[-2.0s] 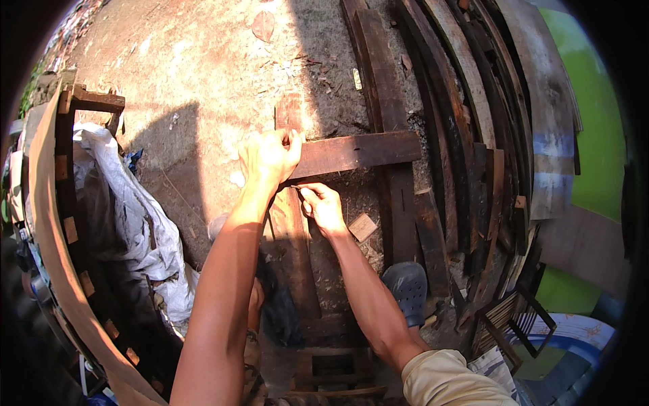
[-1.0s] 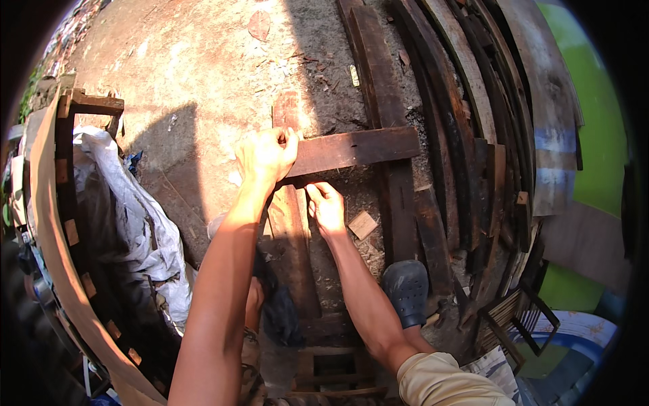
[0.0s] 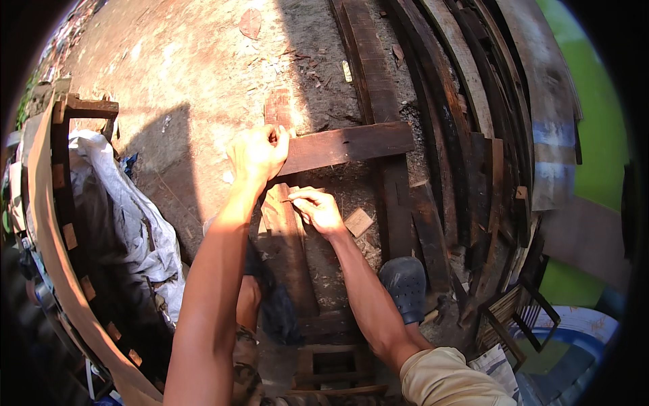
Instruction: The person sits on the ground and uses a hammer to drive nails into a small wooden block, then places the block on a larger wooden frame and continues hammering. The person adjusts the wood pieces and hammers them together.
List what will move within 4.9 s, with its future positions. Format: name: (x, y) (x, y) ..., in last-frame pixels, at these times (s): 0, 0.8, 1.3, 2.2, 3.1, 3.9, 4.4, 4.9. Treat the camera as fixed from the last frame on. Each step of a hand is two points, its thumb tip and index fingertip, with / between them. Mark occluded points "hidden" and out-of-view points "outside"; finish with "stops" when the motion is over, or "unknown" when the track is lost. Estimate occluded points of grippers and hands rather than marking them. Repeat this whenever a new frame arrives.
thick reddish-brown wooden block: (335, 147) (339, 166) (324, 318) (310, 405) (383, 334) (343, 315) (319, 306) (331, 315)
short dark wooden beam: (327, 328) (327, 328) (327, 328) (327, 328) (327, 328) (327, 328) (382, 314) (379, 303)
thin marking nail: (287, 200) (345, 272) (333, 292) hidden hidden (415, 285) hidden hidden
left hand: (284, 131)/(273, 141) (341, 199)/(315, 173) (284, 334)/(327, 302) outside/(362, 396) (383, 340)/(390, 324) (345, 317)/(353, 310) (320, 307)/(331, 297) (333, 315)/(340, 303)
right hand: (293, 201)/(290, 197) (345, 275)/(342, 265) (335, 296)/(331, 285) (363, 297)/(360, 290) (437, 299)/(435, 290) (414, 293)/(416, 283) (377, 302)/(392, 281) (367, 303)/(385, 277)

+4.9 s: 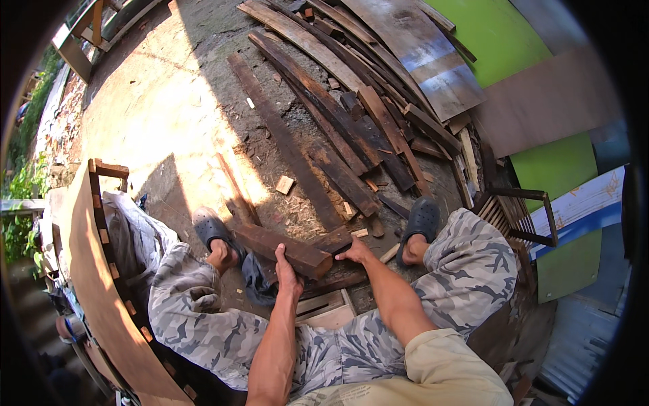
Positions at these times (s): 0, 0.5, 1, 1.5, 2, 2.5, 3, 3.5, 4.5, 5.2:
thick reddish-brown wooden block: (283, 250) (282, 249) (280, 250) (268, 243) (273, 242) (271, 242) (250, 246) (257, 248) (300, 236) (304, 245)
short dark wooden beam: (331, 243) (327, 249) (326, 248) (271, 247) stops
long dark flat plank: (282, 140) (282, 140) (282, 140) (282, 140) (279, 132) (277, 132) (267, 125) (270, 128) (279, 139) (279, 139)
left hand: (279, 244)/(291, 244) (278, 243)/(291, 242) (276, 244)/(288, 242) (268, 241)/(277, 242) (283, 245)/(285, 247) (280, 244)/(282, 244) (264, 245)/(260, 247) (266, 247)/(268, 248) (307, 239)/(311, 238) (319, 249)/(306, 252)
right hand: (334, 258)/(348, 237) (329, 266)/(344, 245) (329, 263)/(343, 244) (320, 216)/(345, 208) (314, 221)/(335, 190) (312, 218)/(329, 202) (303, 198)/(320, 183) (313, 211)/(324, 184) (334, 241)/(339, 230) (368, 217)/(375, 213)

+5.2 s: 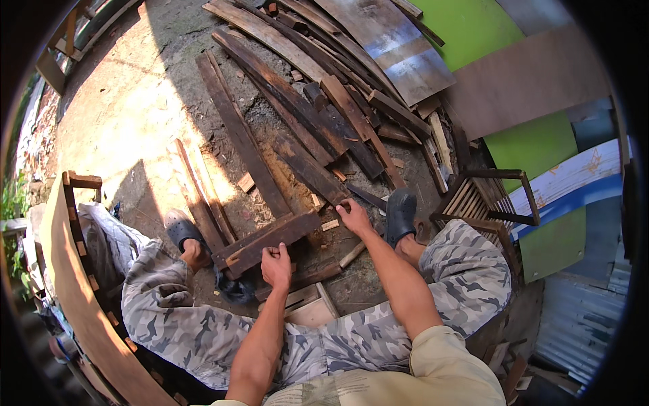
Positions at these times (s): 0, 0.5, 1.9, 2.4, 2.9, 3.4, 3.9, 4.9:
thick reddish-brown wooden block: (272, 242) (274, 245) (274, 236) (279, 231) (268, 228) stops
hand saw with wooden handle: (369, 198) (373, 201) (377, 164) (369, 208) (348, 206) (347, 208) (372, 211) (337, 241)
left hand: (288, 244)/(276, 249) (304, 253)/(272, 225) (305, 245)/(278, 214) (275, 252)/(266, 228) (264, 247)/(254, 223) (267, 246)/(258, 220) (281, 236)/(278, 211) (277, 235)/(274, 211)
right hand: (336, 207)/(343, 202) (384, 215)/(390, 203) (378, 155)/(386, 155) (367, 218)/(373, 212) (338, 235)/(352, 218) (337, 240)/(346, 237) (377, 233)/(380, 216) (347, 263)/(350, 241)

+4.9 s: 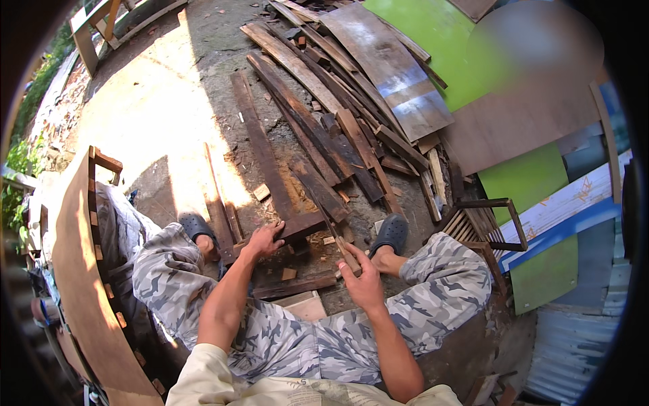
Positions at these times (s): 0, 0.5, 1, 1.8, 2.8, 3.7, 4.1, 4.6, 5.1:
hand saw with wooden handle: (337, 239) (336, 238) (339, 238) (336, 237) (343, 241) (339, 239) (329, 244) (329, 251) (316, 248)
left hand: (282, 243)/(283, 222) (286, 255)/(283, 228) (279, 251)/(283, 227) (278, 236)/(275, 211) (271, 232)/(273, 215) (283, 243)/(275, 215) (286, 249)/(274, 217) (295, 237)/(277, 212) (295, 223)/(276, 214)
right hand: (343, 263)/(348, 245) (341, 265)/(345, 248) (346, 262)/(351, 246) (343, 264)/(347, 250) (348, 266)/(351, 250) (344, 272)/(350, 250) (339, 279)/(341, 259) (336, 278)/(344, 256) (321, 283)/(331, 261)

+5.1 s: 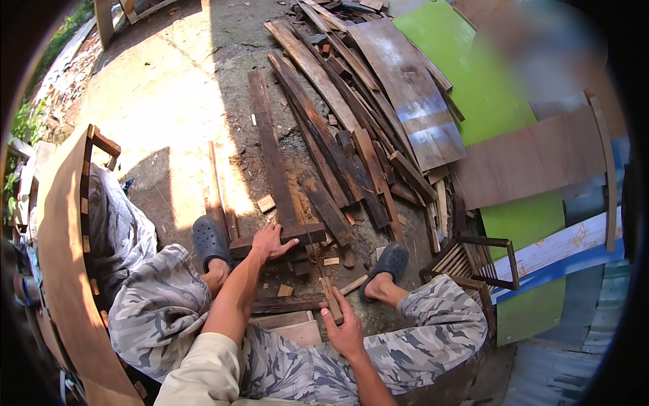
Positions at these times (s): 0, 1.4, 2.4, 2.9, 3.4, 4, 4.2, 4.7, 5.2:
hand saw with wooden handle: (322, 274) (320, 276) (314, 252) (314, 253) (314, 254) (312, 247) (313, 248) (315, 253) (314, 247)
left hand: (298, 241)/(278, 227) (298, 252)/(298, 229) (304, 251)/(280, 236) (304, 257)/(282, 237) (294, 260)/(280, 238) (292, 259)/(278, 237) (293, 257)/(281, 231) (297, 255)/(298, 230) (296, 254)/(298, 229)
right hand: (324, 310)/(337, 288) (314, 311)/(330, 289) (313, 282)/(327, 266) (314, 284)/(327, 269) (310, 285)/(323, 269) (304, 279)/(317, 266) (307, 281)/(319, 267) (309, 287)/(322, 272) (310, 279)/(322, 265)

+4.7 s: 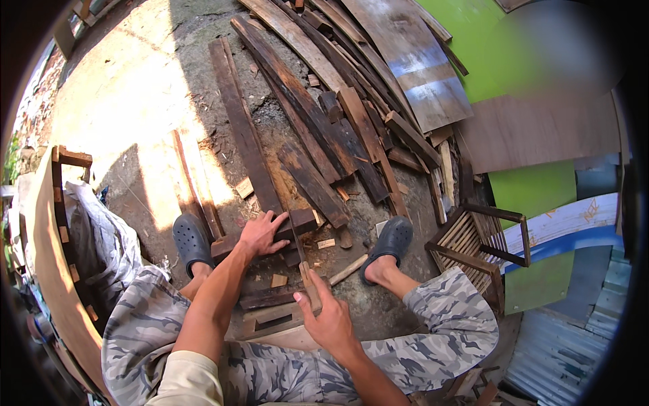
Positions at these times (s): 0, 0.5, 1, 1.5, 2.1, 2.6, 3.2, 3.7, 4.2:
hand saw with wooden handle: (301, 252) (300, 246) (301, 238) (300, 246) (297, 226) (299, 246) (297, 235) (303, 248) (297, 231)
left hand: (286, 243)/(285, 213) (286, 242)/(284, 212) (284, 243)/(283, 212) (282, 243)/(282, 212) (282, 242)/(282, 211) (281, 242)/(281, 211) (280, 241)/(281, 210) (283, 242)/(282, 211) (288, 236)/(263, 216)
right hand: (298, 296)/(312, 273) (298, 287)/(311, 264) (297, 279)/(309, 257) (293, 283)/(304, 262) (293, 266)/(304, 245) (294, 282)/(304, 260) (292, 277)/(303, 254) (301, 289)/(311, 267) (300, 260)/(312, 241)

